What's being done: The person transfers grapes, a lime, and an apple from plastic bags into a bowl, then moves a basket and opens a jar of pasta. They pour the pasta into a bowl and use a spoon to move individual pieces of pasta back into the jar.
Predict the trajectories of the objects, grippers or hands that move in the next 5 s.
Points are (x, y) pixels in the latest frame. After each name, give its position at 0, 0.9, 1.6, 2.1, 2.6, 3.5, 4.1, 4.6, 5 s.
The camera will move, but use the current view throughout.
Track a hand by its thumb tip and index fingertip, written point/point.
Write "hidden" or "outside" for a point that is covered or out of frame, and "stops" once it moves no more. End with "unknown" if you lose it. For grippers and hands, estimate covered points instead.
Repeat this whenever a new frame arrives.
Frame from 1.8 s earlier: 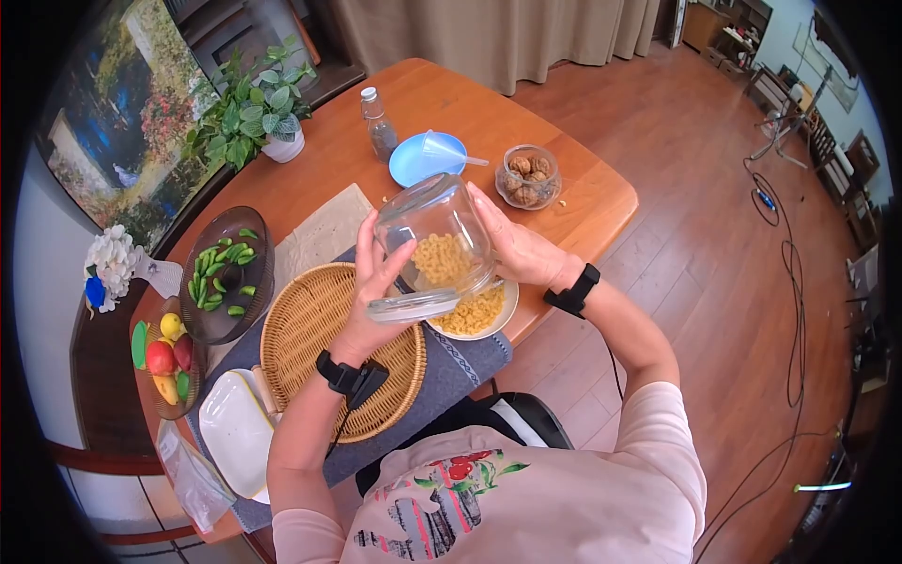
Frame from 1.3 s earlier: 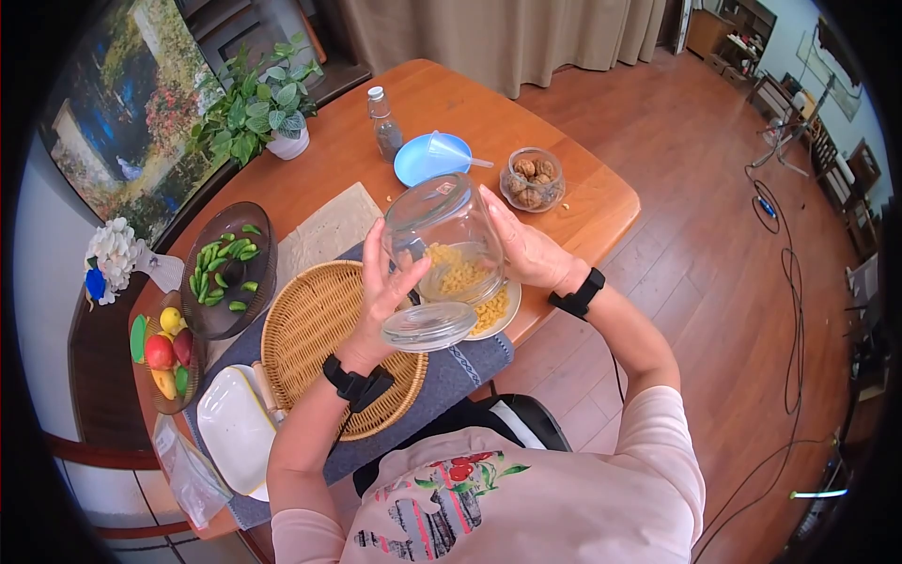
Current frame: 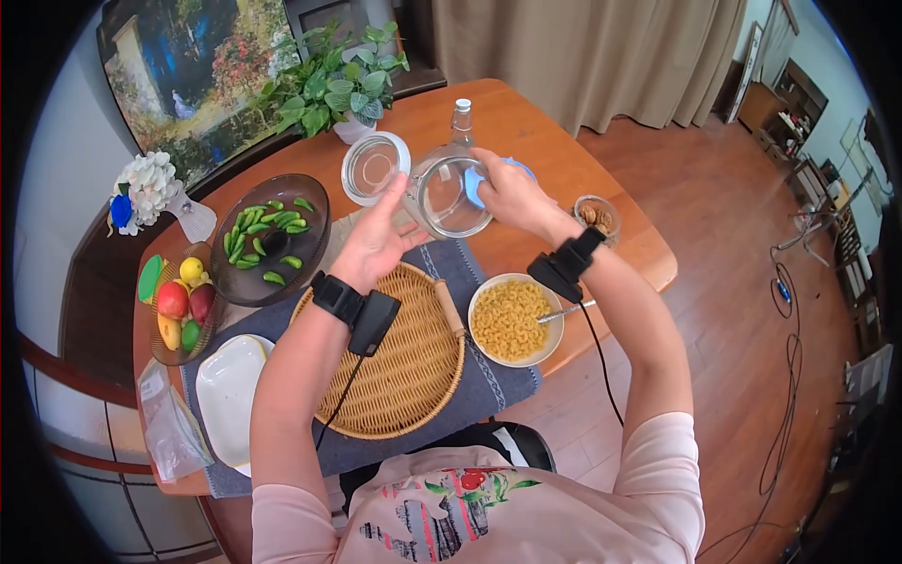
clear glass jar with hinged lid: (448, 195) (457, 219) (461, 236) stops
left hand: (397, 175)/(406, 177) (408, 195)/(416, 208) (388, 266)/(406, 260) (217, 447)/(227, 424) (216, 408)/(222, 390) (262, 463)/(260, 444) outside outside (434, 509)/(432, 492)
right hand: (486, 182)/(476, 154) (490, 195)/(495, 213) (529, 226)/(530, 213) (544, 455)/(561, 418) (525, 455)/(534, 450) (565, 408)/(561, 402) (502, 459)/(480, 450) (446, 445)/(437, 441) (481, 474)/(464, 474)

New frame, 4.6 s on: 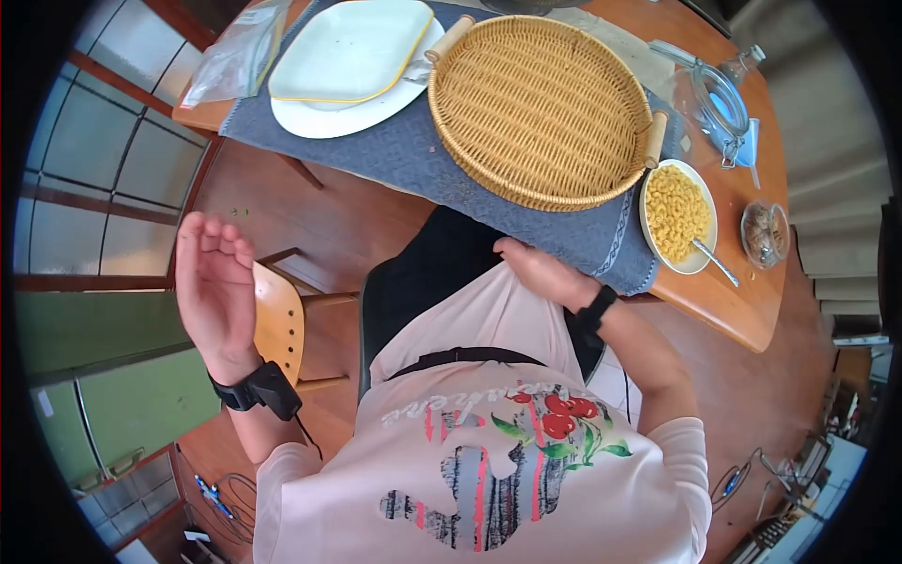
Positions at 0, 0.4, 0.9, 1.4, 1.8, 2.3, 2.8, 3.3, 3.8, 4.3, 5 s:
metal spoon with patterned handle: (708, 255) (708, 255) (708, 255) (708, 255) (708, 255) (708, 255) (721, 258) (745, 273) (759, 284) (753, 292) (749, 292)
left hand: (198, 242)/(207, 217) (431, 308)/(446, 291) (400, 259)/(410, 237) (477, 209)/(493, 196) (591, 189)/(606, 175) (661, 267)/(686, 219) (661, 264)/(680, 192) (659, 262)/(679, 192) unknown
right hand: (506, 259)/(498, 249) (523, 316)/(507, 299) (537, 357)/(483, 324) (634, 328)/(618, 298) unknown

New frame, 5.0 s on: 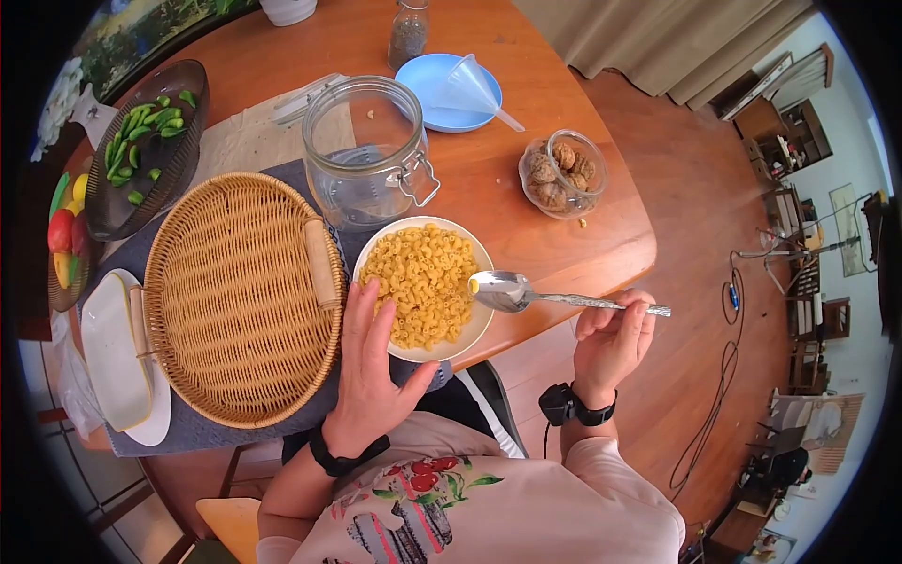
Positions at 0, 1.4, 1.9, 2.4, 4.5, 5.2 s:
metal spoon with patterned handle: (567, 299) (562, 292) (550, 284) (545, 284) (537, 286) (562, 197)
right hand: (648, 304)/(623, 299) (642, 308)/(616, 294) (625, 291)/(601, 284) (621, 278)/(598, 277) (613, 279)/(589, 278) (673, 224)/(643, 210)

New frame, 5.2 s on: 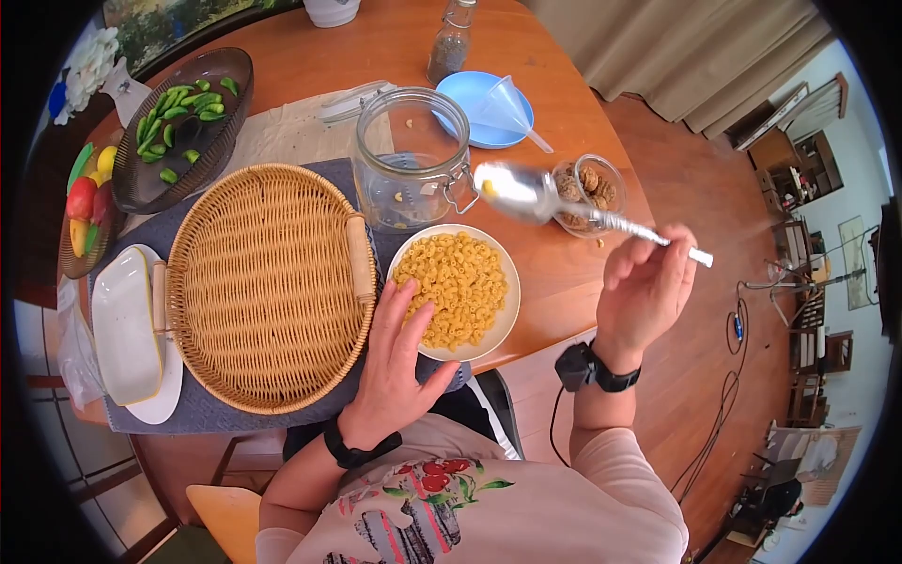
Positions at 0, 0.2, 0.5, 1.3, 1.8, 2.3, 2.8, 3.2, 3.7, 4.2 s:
metal spoon with patterned handle: (592, 214) (568, 158) (583, 213) (573, 294) (566, 294) (578, 283) (555, 161) (586, 299) (560, 297) (565, 297)
right hand: (686, 244)/(660, 230) (657, 207)/(631, 181) (674, 264)/(648, 239) (644, 290)/(619, 290) (638, 289)/(613, 287) (658, 270)/(634, 269) (632, 221)/(607, 186) (663, 283)/(638, 283) (624, 294)/(603, 290) (635, 290)/(610, 293)

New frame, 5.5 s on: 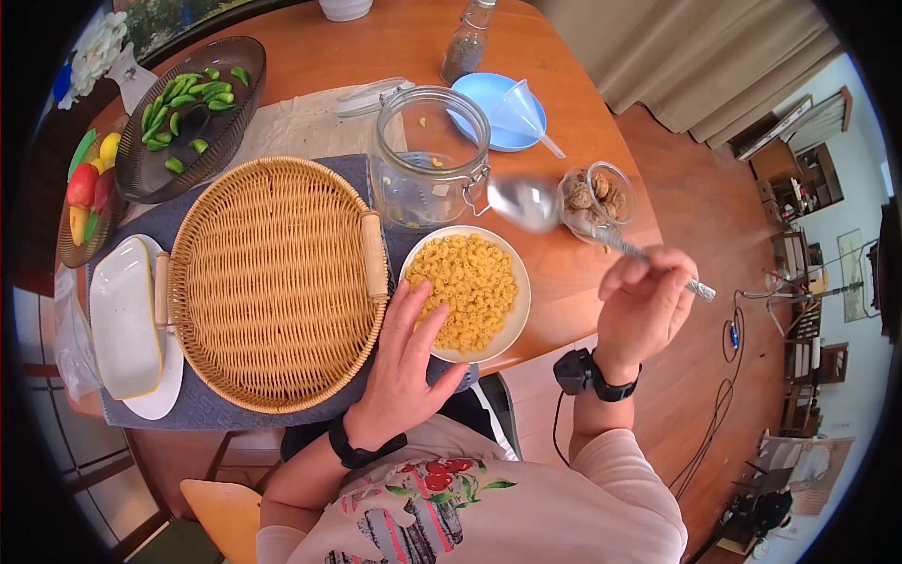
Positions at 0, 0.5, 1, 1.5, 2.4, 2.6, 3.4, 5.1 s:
metal spoon with patterned handle: (600, 234) (576, 301) (569, 299) (603, 176) (579, 298) (570, 300) (574, 298) (589, 276)
right hand: (687, 278)/(657, 259) (646, 296)/(617, 297) (642, 283)/(616, 288) (697, 229)/(666, 205) (654, 292)/(623, 293) (641, 297)/(612, 297) (648, 287)/(622, 289) (676, 281)/(643, 276)

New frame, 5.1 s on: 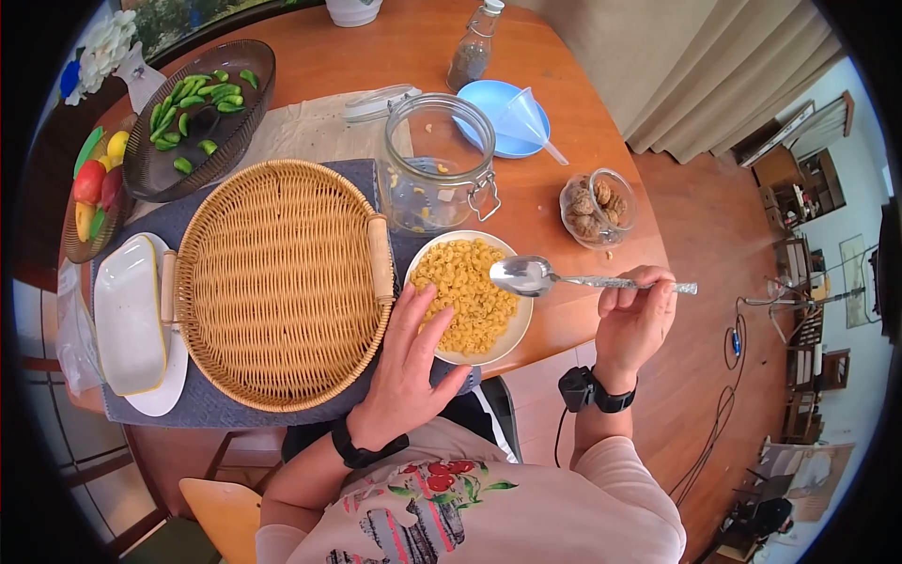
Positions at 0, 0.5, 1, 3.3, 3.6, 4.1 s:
metal spoon with patterned handle: (591, 281) (586, 292) (568, 291) (580, 271) (575, 274) (567, 283)
right hand: (675, 285)/(643, 280) (660, 298)/(630, 295) (642, 293)/(614, 290) (652, 283)/(624, 274) (643, 282)/(617, 276) (637, 279)/(611, 278)

